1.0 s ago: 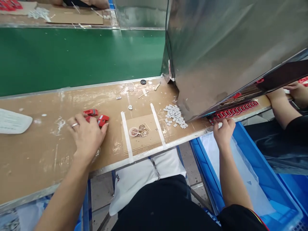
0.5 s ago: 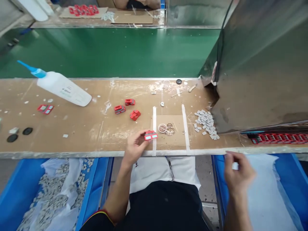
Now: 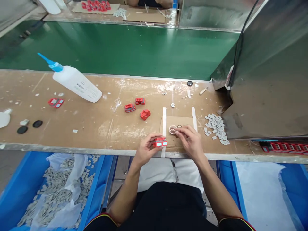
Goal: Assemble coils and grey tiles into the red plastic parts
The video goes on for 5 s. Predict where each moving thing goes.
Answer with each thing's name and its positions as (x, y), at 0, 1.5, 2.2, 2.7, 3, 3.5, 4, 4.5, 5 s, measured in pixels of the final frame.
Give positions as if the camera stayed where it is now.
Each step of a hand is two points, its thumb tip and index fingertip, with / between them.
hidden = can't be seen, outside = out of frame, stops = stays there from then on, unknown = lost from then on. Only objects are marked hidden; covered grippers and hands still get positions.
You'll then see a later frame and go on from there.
red plastic toy car body: (160, 142) (163, 144) (163, 144) (162, 145) (164, 147) (165, 153) (164, 152) (165, 150) (167, 147)
thin wooden glue stick: (176, 130) (181, 129) (185, 129) stops
small grey tile: hidden hidden hidden hidden (197, 136) (169, 149) (167, 149) (165, 148) hidden
left hand: (163, 147)/(161, 138) (163, 146)/(165, 141) (164, 146)/(165, 142) (164, 147)/(165, 143) (164, 148)/(167, 143) (165, 153)/(170, 146) (165, 151)/(168, 148) (166, 157)/(167, 149) (164, 149)/(163, 148)
right hand: (177, 131)/(173, 131) (181, 130)/(177, 130) (207, 134)/(202, 134) (200, 138)/(195, 135) (201, 136)/(197, 138) (170, 148)/(169, 150) (170, 150)/(165, 152) (167, 153)/(166, 145) (167, 149)/(164, 143)

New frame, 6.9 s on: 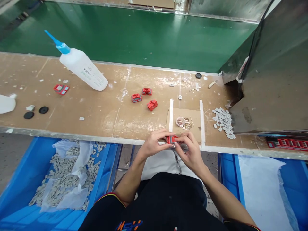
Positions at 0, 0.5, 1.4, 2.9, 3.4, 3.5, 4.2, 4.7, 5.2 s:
red plastic toy car body: (171, 139) (170, 141) (178, 144) hidden hidden hidden hidden hidden hidden
red plastic toy car body: (152, 105) (152, 105) (152, 105) (156, 108) (155, 116) (155, 118) (171, 132) stops
thin wooden glue stick: (193, 121) (193, 121) (193, 121) (193, 121) (193, 121) (193, 121) (187, 122) (179, 128) (178, 128)
left hand: (174, 146)/(176, 136) (173, 146)/(176, 137) (176, 148)/(179, 141) (156, 112)/(158, 109) (156, 118)/(156, 115) (159, 120)/(156, 116) (173, 135)/(172, 131) stops

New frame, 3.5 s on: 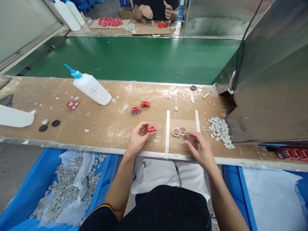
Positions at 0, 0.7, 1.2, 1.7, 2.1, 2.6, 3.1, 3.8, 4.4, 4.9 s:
red plastic toy car body: (151, 128) (167, 142) (169, 142) (168, 142) (167, 144) (168, 144) (169, 151) stops
thin wooden glue stick: (188, 130) (182, 132) (174, 138) (173, 138) (179, 133) (188, 131) stops
small grey tile: hidden hidden hidden hidden hidden hidden (199, 146) (171, 150) hidden hidden
left hand: (155, 131)/(152, 127) (169, 145)/(168, 141) (168, 145)/(171, 141) (168, 145)/(170, 141) (167, 146)/(169, 141) (168, 147)/(170, 143) (168, 153)/(172, 144) (166, 152)/(172, 149) (169, 153)/(172, 150) (169, 153)/(173, 151)
right hand: (187, 140)/(185, 135) (185, 130)/(179, 131) (179, 138)/(173, 139) (179, 138)/(174, 139) (183, 133)/(180, 129) (210, 138)/(206, 139) (199, 145)/(197, 148) (174, 150)/(171, 153) (174, 154)/(171, 148) (172, 155)/(171, 156)

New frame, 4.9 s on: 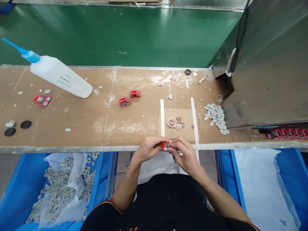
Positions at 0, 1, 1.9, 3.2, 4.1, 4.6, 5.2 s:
red plastic toy car body: (165, 146) (169, 142) (169, 143) (166, 144) (274, 139) hidden hidden
red plastic toy car body: (125, 102) (125, 102) (125, 102) (125, 102) (125, 102) (136, 121) (159, 131)
thin wooden glue stick: (184, 121) (184, 121) (184, 121) (184, 121) (184, 121) (184, 121) (178, 125)
left hand: (165, 146)/(169, 144) (166, 144)/(166, 144) (167, 145)/(166, 145) (169, 150)/(172, 139) (136, 111)/(138, 99) (138, 118)/(135, 113) (160, 135)/(161, 125)
right hand: (169, 148)/(167, 149) (168, 145)/(166, 140) (167, 146)/(166, 142) (171, 146)/(170, 147) (273, 144)/(270, 147) (273, 143)/(266, 146) (178, 127)/(175, 126)

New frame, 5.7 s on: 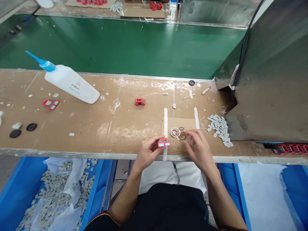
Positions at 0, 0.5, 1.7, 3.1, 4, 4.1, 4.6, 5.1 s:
red plastic toy car body: (164, 142) (164, 144) (166, 145) (165, 145) (168, 155) (168, 155) (167, 154) (171, 151)
thin wooden glue stick: (181, 132) (179, 130) (171, 141) (188, 131) stops
left hand: (165, 146)/(165, 138) (165, 148)/(166, 140) (165, 148)/(168, 143) (165, 148)/(167, 143) (168, 155)/(172, 150) (167, 155)/(172, 150) (166, 153)/(170, 151) (171, 158)/(172, 152)
right hand: (185, 139)/(181, 132) (181, 130)/(177, 130) (175, 144)/(170, 144) (204, 130)/(200, 131) (173, 150)/(173, 153) (173, 150)/(172, 153) (174, 154)/(168, 155) (170, 156)/(170, 148)

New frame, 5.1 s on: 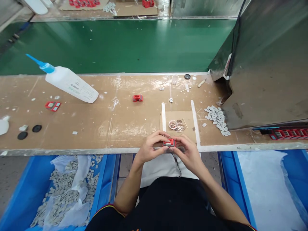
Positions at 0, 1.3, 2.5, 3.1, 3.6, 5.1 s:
red plastic toy car body: (138, 98) (138, 98) (141, 120) (156, 132) (150, 129) (163, 136)
thin wooden glue stick: (185, 124) (185, 124) (185, 124) (177, 126) (172, 124) (168, 132)
left hand: (170, 148)/(170, 143) (168, 148)/(170, 141) (142, 116)/(141, 114) (160, 135)/(158, 130) (151, 133)/(151, 127) (165, 139)/(166, 135)
right hand: (169, 146)/(168, 139) (169, 144)/(171, 149) unknown

